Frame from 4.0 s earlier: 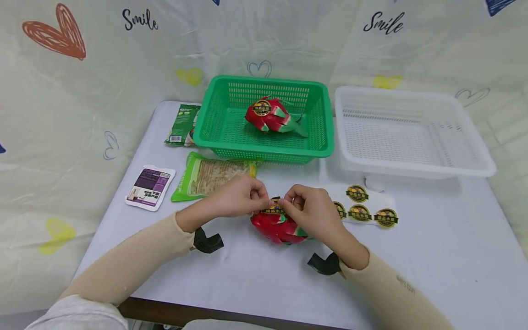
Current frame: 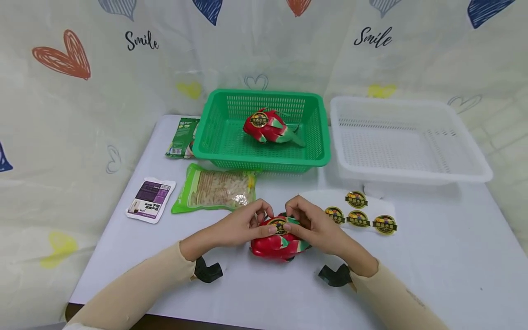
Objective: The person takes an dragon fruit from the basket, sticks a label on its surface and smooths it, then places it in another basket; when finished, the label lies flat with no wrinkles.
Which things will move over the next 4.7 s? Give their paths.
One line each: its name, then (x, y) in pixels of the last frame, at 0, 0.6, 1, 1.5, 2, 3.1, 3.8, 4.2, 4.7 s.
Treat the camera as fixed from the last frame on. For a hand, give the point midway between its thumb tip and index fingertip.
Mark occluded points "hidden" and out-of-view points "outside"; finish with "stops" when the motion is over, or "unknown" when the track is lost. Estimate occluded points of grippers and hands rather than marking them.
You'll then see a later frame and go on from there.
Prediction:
red and green dragon fruit: (279, 240) (278, 240) (283, 236) (288, 235) (287, 236) (254, 186) (265, 137) (268, 141) (268, 145)
round black and gold label: (279, 225) (277, 225) (276, 222) (278, 223) (276, 223) (236, 171) (250, 119) (258, 123) hidden
left hand: (280, 225) (280, 220) (290, 234) (296, 235) (294, 235) (262, 181) (271, 132) (276, 135) (277, 140)
right hand: (295, 222) (295, 220) (304, 216) (315, 175) (320, 163) stops

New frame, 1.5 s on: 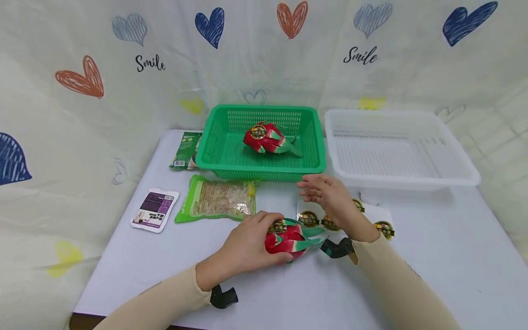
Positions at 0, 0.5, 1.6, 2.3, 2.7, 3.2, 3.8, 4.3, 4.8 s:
red and green dragon fruit: (287, 239) (287, 240) (254, 191) (263, 146) (266, 150) (266, 154) (269, 156) stops
round black and gold label: (277, 227) (275, 228) (237, 178) (249, 129) (257, 134) hidden hidden hidden (267, 150)
left hand: (295, 238) (293, 239) (261, 187) (268, 141) (273, 145) (275, 150) (277, 154) stops
right hand: (311, 181) (316, 170) stops

